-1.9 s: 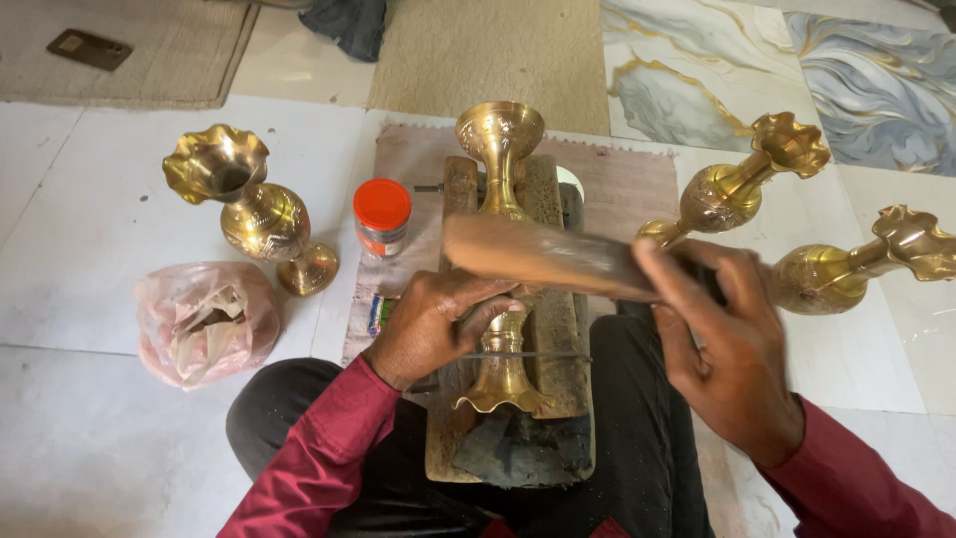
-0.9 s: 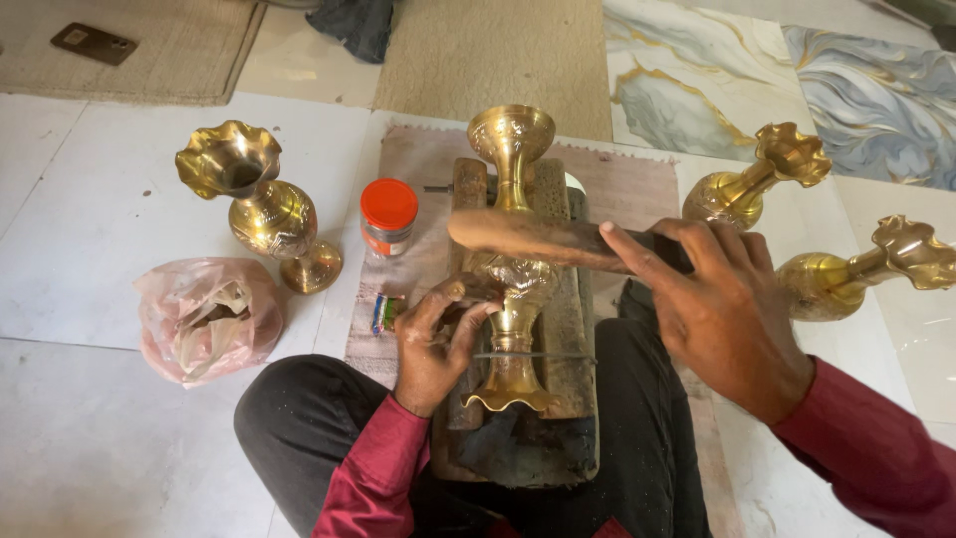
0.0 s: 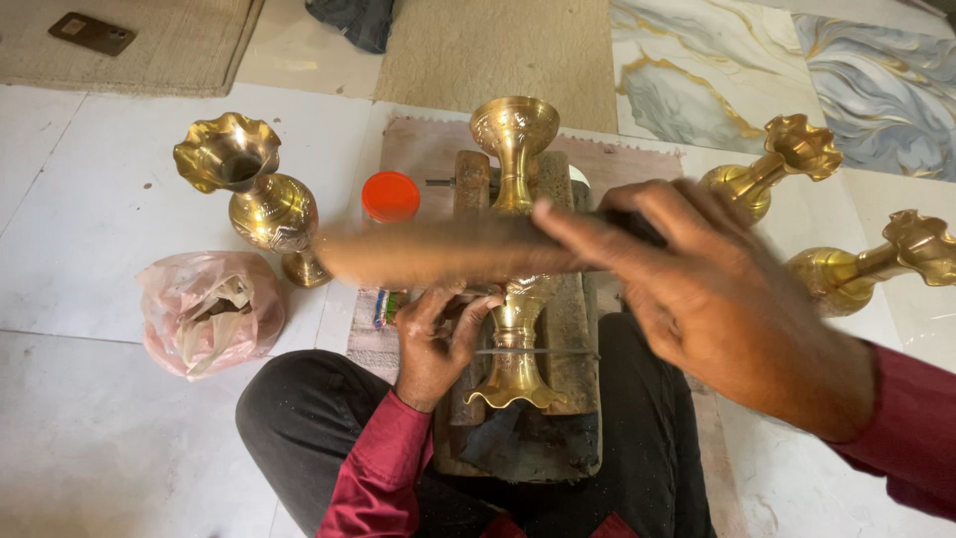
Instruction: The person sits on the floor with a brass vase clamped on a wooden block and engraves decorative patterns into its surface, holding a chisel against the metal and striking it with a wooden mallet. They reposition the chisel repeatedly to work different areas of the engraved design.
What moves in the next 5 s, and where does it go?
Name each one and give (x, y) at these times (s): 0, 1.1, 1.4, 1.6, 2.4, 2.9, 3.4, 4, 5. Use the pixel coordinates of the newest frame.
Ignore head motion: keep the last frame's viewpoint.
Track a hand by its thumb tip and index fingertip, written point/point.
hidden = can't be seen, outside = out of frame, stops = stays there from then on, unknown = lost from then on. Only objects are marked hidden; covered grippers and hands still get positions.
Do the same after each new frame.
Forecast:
wooden mallet stick: (500, 248) (477, 256) (544, 247) (592, 262) (644, 287) (661, 288) (672, 288) (611, 297) (559, 232)
small metal engraving chisel: (472, 296) (464, 279) (461, 274) (501, 279) (540, 289) (539, 292) (538, 295) (548, 290) (462, 289)
left hand: (486, 301)/(482, 288) (486, 303)/(486, 285) (477, 293)/(461, 262) (510, 306)/(511, 293) (519, 316)/(557, 279) (518, 318)/(551, 277) (503, 317)/(548, 287) (529, 319)/(558, 279) (478, 306)/(470, 282)
right hand: (629, 279)/(549, 215) (603, 267)/(548, 220) (639, 295)/(598, 232) (639, 317)/(630, 253) (680, 345)/(690, 278) (680, 338)/(707, 275) (688, 339)/(722, 280) (636, 355)/(645, 291) (657, 286)/(610, 220)

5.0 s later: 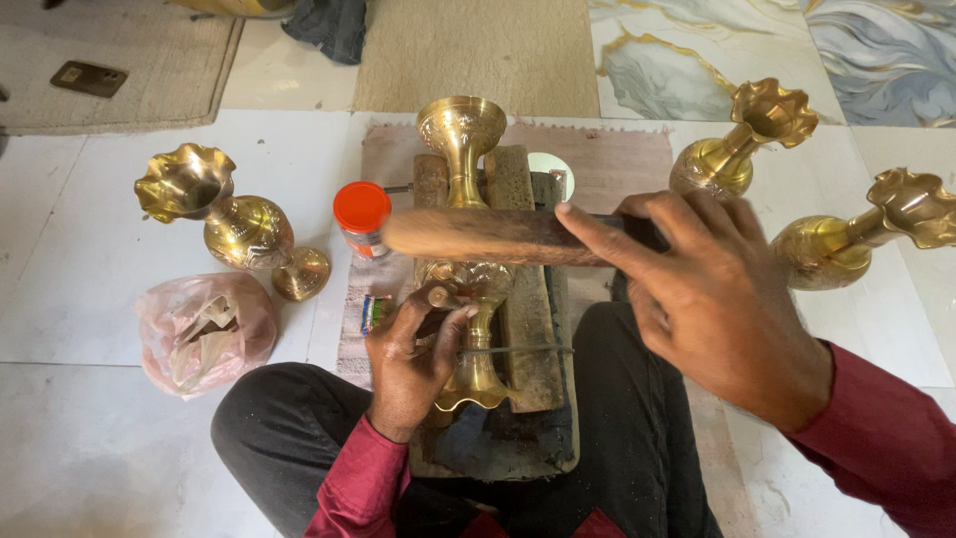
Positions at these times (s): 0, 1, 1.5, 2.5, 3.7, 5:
wooden mallet stick: (526, 238) (530, 275) (549, 273) (571, 269) (591, 295) (603, 305)
left hand: (463, 312)/(452, 291) (473, 321)/(467, 296) (474, 316)/(470, 293) (468, 315)/(455, 297) (475, 337)/(496, 305) (480, 335)/(508, 298)
right hand: (632, 283)/(571, 223) (646, 287)/(561, 258) (668, 296)/(580, 256) (673, 314)/(613, 248) (662, 329)/(653, 275) (689, 345)/(662, 295)

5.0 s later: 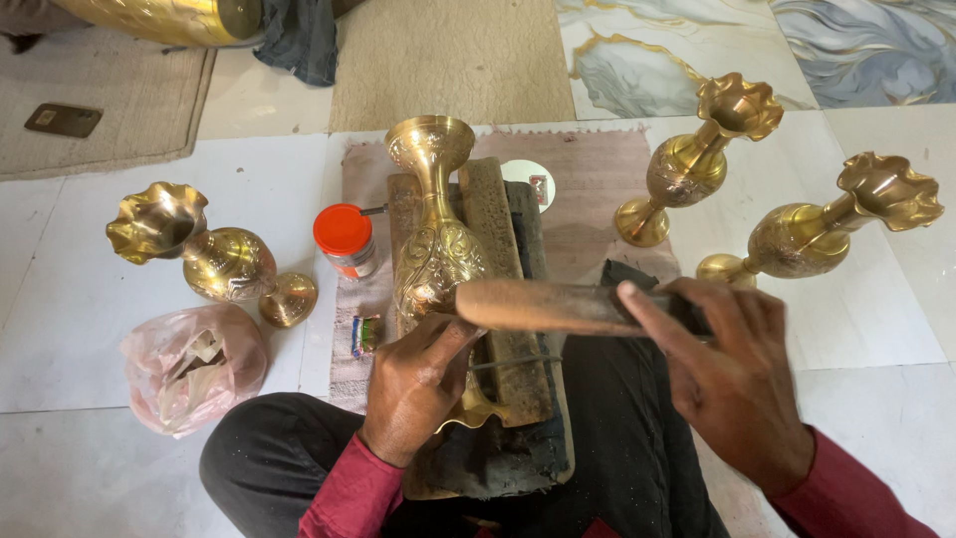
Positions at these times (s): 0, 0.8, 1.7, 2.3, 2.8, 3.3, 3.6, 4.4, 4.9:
wooden mallet stick: (580, 309) (567, 319) (662, 354) (617, 360) (579, 363) (624, 346) (632, 341) (617, 333) (613, 321)
small metal engraving chisel: hidden (484, 288) (548, 326) (549, 322) (533, 327) (536, 322) (540, 319) (507, 329) (503, 326)
left hand: (461, 349)/(485, 310) (478, 322)/(489, 286) (522, 334)/(553, 318) (520, 311)/(545, 311) (493, 315)/(545, 316) (497, 314)/(550, 309) (492, 318)/(546, 304) (479, 343)/(520, 323) (471, 338)/(515, 328)
right hand: (667, 343)/(635, 296) (602, 381)/(601, 318) (618, 418)/(665, 372) (608, 431)/(635, 373) (607, 418)/(603, 353) (627, 409)/(655, 358) (634, 414)/(659, 355) (659, 383)/(658, 345) (658, 386)/(654, 328)

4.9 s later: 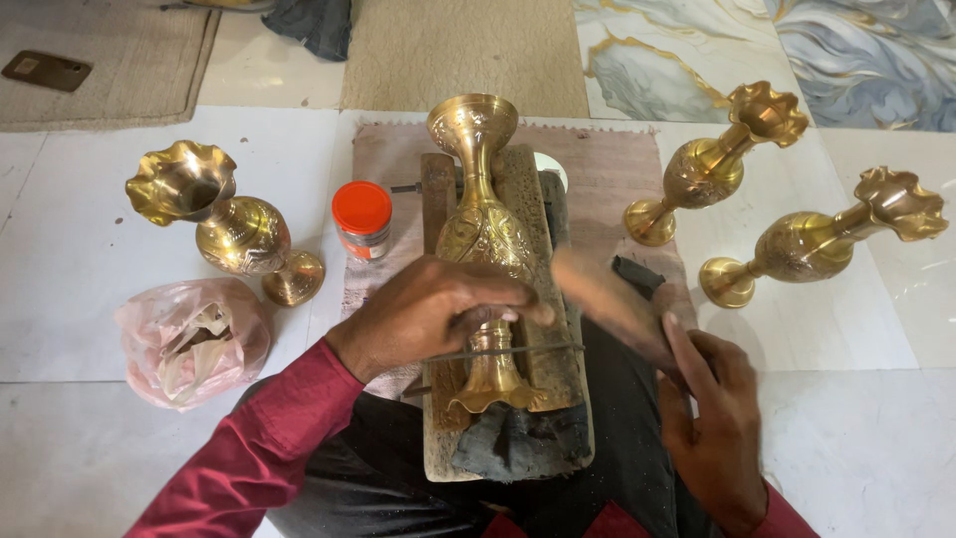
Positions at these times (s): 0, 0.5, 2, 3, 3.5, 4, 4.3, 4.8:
wooden mallet stick: (627, 314) (598, 316) (653, 300) (703, 293) (682, 307) (604, 302) (613, 288) (628, 273)
small metal engraving chisel: (526, 311) (536, 278) (552, 284) (556, 284) (557, 289) (514, 285) (522, 279) (521, 280)
left hand: (491, 322)/(539, 314) (515, 307)/(540, 262) (509, 297)/(565, 263) (523, 301)/(574, 266) (524, 305)/(573, 273) (503, 316)/(520, 272) (510, 312)/(532, 259) (511, 307)/(528, 260)
right hand: (667, 379)/(671, 322) (628, 370)/(629, 311) (684, 349)/(690, 296) (677, 356)/(706, 298) (675, 360)/(698, 315) (636, 351)/(638, 296) (656, 327)/(648, 279) (686, 318)/(675, 265)

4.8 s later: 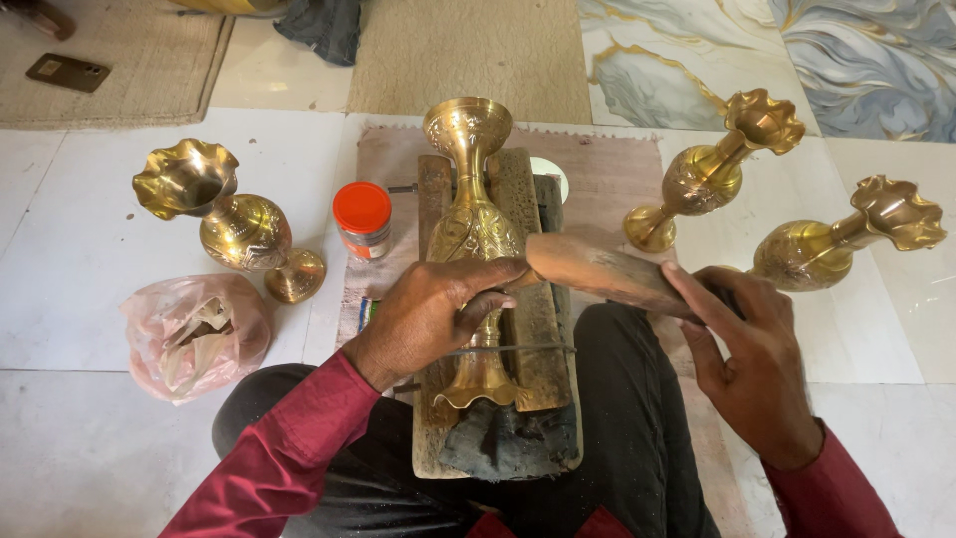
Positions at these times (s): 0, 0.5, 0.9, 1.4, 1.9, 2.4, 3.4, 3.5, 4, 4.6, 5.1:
wooden mallet stick: (624, 278) (639, 280) (624, 281) (650, 282) (631, 283) (584, 262) (588, 273) (592, 263) (612, 257) (616, 267) (674, 271)
small metal engraving chisel: (517, 282) (522, 281) (519, 285) (525, 283) (523, 290) (476, 286) (477, 287) (477, 287) (480, 288) stops
left hand: (507, 309)/(525, 263) (504, 308)/(532, 266) (502, 310)/(531, 269) (495, 311)/(539, 268) (491, 313)/(526, 278) (469, 312)/(484, 274) (472, 317)/(487, 285) (471, 315)/(481, 282) (469, 316)/(488, 280) (471, 318)/(489, 283) (460, 317)/(489, 286)
right hand: (682, 324)/(670, 270) (680, 327)/(687, 271) (674, 325)/(672, 275) (681, 328)/(698, 277) (671, 340)/(681, 285) (651, 315)/(635, 254) (684, 303)/(638, 259) (672, 306)/(651, 242) (658, 311)/(661, 231) (679, 308)/(670, 243) (689, 318)/(717, 253)

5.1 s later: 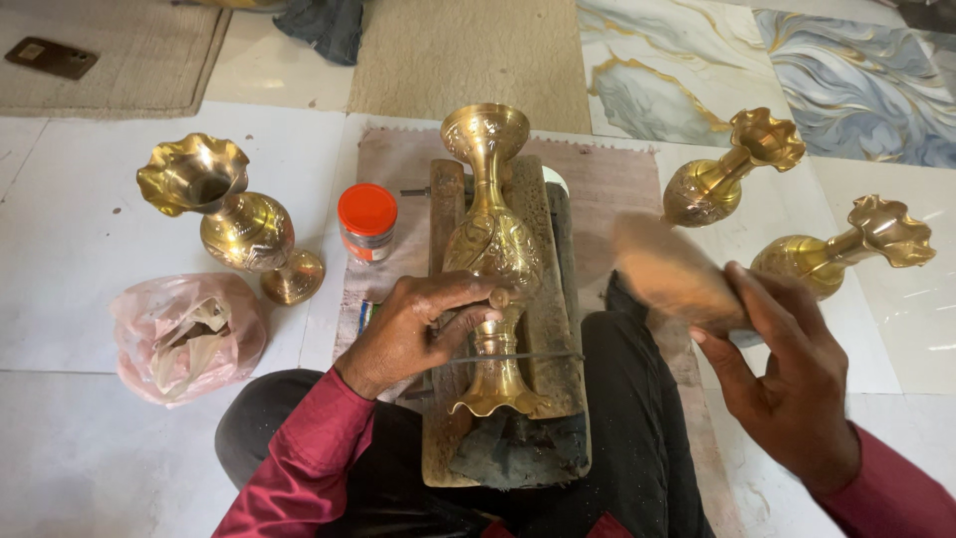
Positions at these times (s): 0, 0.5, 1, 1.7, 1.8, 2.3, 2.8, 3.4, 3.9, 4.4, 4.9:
wooden mallet stick: (687, 282) (607, 316) (608, 350) (639, 351) (675, 353) (729, 339) (710, 341) (649, 333) (684, 326) (673, 327) (657, 339)
small metal engraving chisel: (493, 299) (504, 275) (561, 303) (553, 312) (561, 313) (553, 309) (547, 309) (540, 310) (541, 307) (536, 311) (524, 312)
left hand: (469, 323)/(500, 293) (504, 306)/(517, 263) (524, 303)/(577, 291) (511, 314)/(574, 303) (515, 313)/(579, 299) (512, 315)/(565, 298) (498, 322)/(559, 295) (491, 314)/(550, 294) (499, 320)/(550, 294) (490, 320)/(538, 294) (471, 321)/(523, 294)
right hand: (700, 329)/(731, 266) (628, 371)/(641, 314) (614, 389)/(627, 332) (659, 391)/(680, 355) (661, 388)/(704, 347) (686, 387)/(724, 348) (675, 384)/(731, 338) (683, 381)/(704, 338) (692, 374)/(732, 322) (696, 379)/(720, 329) (707, 382)/(716, 338)

